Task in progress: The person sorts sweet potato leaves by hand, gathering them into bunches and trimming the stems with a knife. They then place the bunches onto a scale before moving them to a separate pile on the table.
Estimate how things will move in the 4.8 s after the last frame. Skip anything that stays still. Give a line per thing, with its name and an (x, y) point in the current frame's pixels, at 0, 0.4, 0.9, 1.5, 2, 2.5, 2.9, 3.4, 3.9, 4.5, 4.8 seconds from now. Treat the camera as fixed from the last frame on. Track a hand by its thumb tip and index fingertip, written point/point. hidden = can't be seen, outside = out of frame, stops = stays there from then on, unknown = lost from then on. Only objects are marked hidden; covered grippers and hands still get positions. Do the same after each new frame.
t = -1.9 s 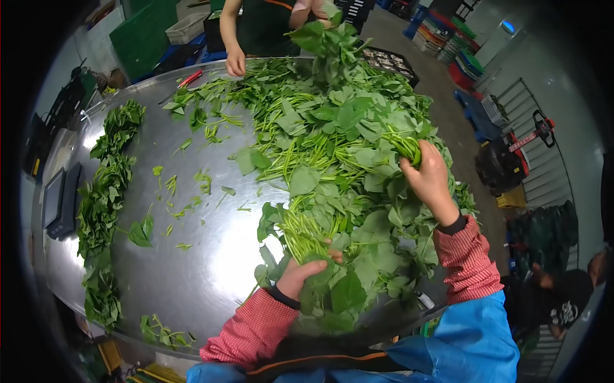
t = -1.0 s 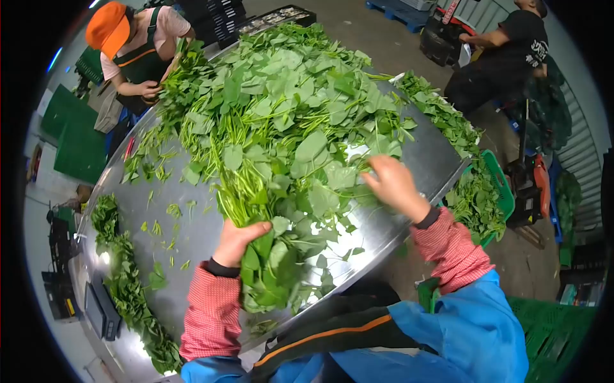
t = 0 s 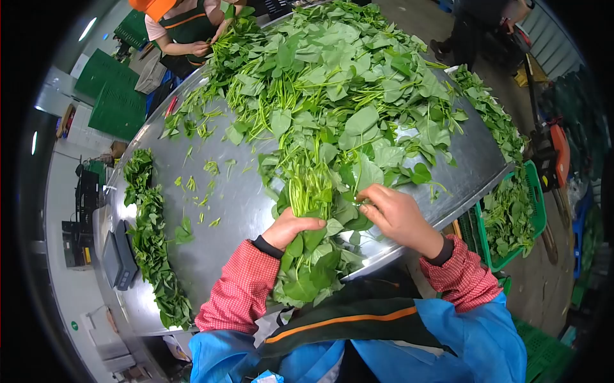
white-handled knife: (359, 203) (340, 195) (341, 193) (400, 211) (436, 189) stops
large bunch of sweet potato leaves: (311, 225) (320, 233) (307, 224) (260, 206) (300, 210) (289, 206) (275, 216) (275, 216) (275, 216) hidden hidden
sorted bunch of sweet potato shoots: hidden hidden hidden hidden hidden hidden hidden (251, 232) (242, 236) (197, 250) (207, 257)
left hand: (323, 223)/(328, 207) (335, 232)/(339, 213) (326, 223)/(317, 203) (299, 213)/(295, 189) (269, 252)/(246, 223) (236, 219)/(235, 211) (195, 251)/(205, 261) (229, 262)/(238, 269) (248, 244)/(255, 244) (201, 252)/(206, 246) (216, 258)/(223, 254)
right hand: (364, 209)/(367, 200) (364, 203)/(369, 202) (362, 200)/(365, 201) (407, 203)/(410, 204) (375, 196)/(388, 175) (332, 185)/(336, 159) (296, 232)/(301, 229) (261, 238)/(267, 234) (246, 259)/(251, 256) (240, 280)/(248, 278) (224, 274)/(228, 265)

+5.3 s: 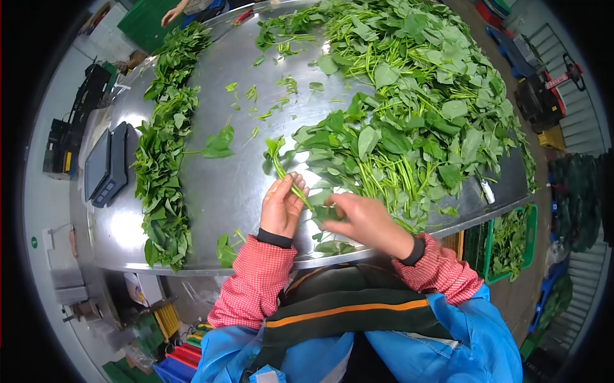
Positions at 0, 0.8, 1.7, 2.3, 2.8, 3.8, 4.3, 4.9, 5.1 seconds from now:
sorted bunch of sweet potato shoots: (286, 175) (295, 188) (292, 189) (295, 196) (286, 192) (272, 188) (253, 188) (248, 181) (264, 188)
left hand: (286, 177)/(293, 175) (299, 184)/(307, 187) (299, 192)/(309, 193) (312, 198)/(318, 199) (298, 193)/(304, 194) (281, 189)/(288, 191) (273, 190)/(274, 193) (270, 184)/(264, 187) (281, 194)/(277, 196)
right hand: (328, 221)/(334, 207) (380, 178)/(379, 181) (380, 170)/(383, 174) (342, 199)/(348, 201) (346, 180)/(355, 179) (341, 242)/(348, 240) (310, 185)/(318, 179) (326, 247)/(336, 248) (347, 219)/(358, 218)

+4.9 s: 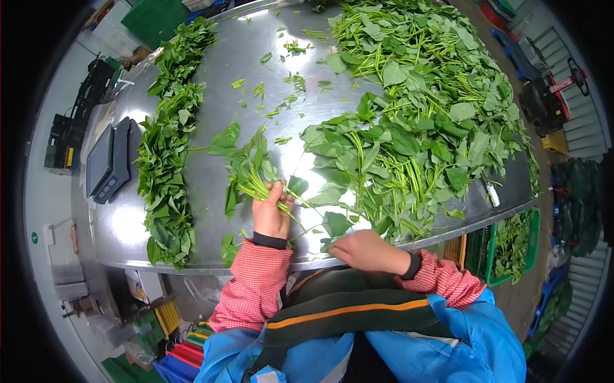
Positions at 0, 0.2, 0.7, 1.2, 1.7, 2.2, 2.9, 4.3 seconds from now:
sorted bunch of sweet potato shoots: (256, 180) (272, 187) (292, 185) (303, 185) (305, 200) (302, 189) (267, 186) (275, 190)
left hand: (279, 184)/(272, 187) (290, 193)/(285, 195) (323, 196)/(319, 192) (325, 194)/(323, 194) (319, 210)/(326, 214) (317, 198)/(321, 205) (288, 196)/(292, 195) (289, 199)/(297, 205)
right hand: (335, 248)/(344, 249) (356, 220)/(367, 220) (356, 197)/(362, 197) (335, 270)/(339, 267) (328, 262)/(330, 259) (395, 190)/(402, 190) (395, 192)/(395, 189) (360, 220)/(372, 219)

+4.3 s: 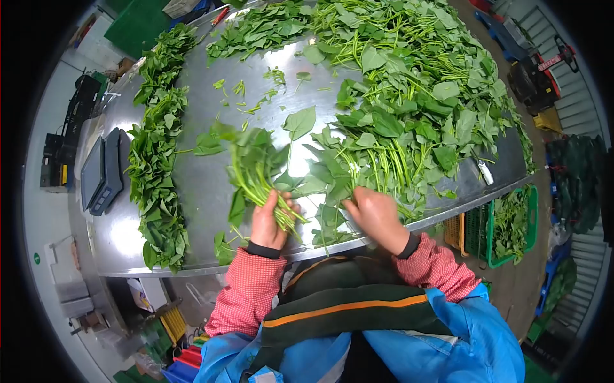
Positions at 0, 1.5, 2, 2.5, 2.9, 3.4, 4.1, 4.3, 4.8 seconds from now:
sorted bunch of sweet potato shoots: (257, 182) (252, 171) (275, 183) (260, 171) (270, 165) (251, 164) (300, 176) (307, 169) (317, 162)
small cluster of sweet potato shoots: hidden hidden hidden hidden hidden (381, 142) (398, 146) (396, 140) (366, 143)
left hand: (272, 190)/(281, 195) (276, 173)/(285, 170) (289, 189)/(295, 189) (283, 182)/(291, 180) (310, 179)/(307, 181) (283, 165)/(282, 167) (320, 189)/(322, 192) (324, 182)/(329, 185) (347, 185)/(347, 185)
right hand: (346, 205)/(358, 203) (335, 219)/(339, 218) (357, 195)/(363, 195) (394, 156)/(389, 165) (369, 179)/(376, 176) (352, 217)/(360, 217) (399, 172)/(407, 173) (409, 162)/(416, 163) (375, 180)/(378, 176)

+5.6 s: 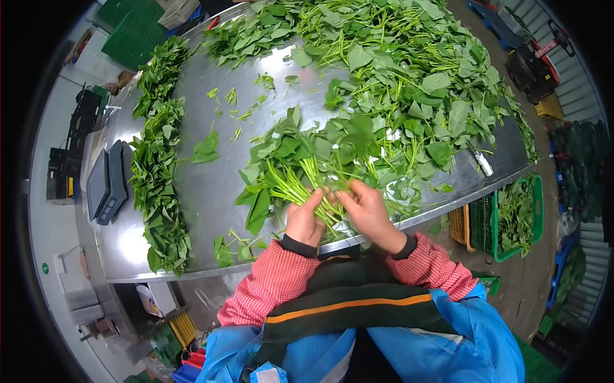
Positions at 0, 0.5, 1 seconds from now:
right hand: (340, 195)/(348, 199) (339, 180)/(347, 182) (371, 181)/(372, 179)

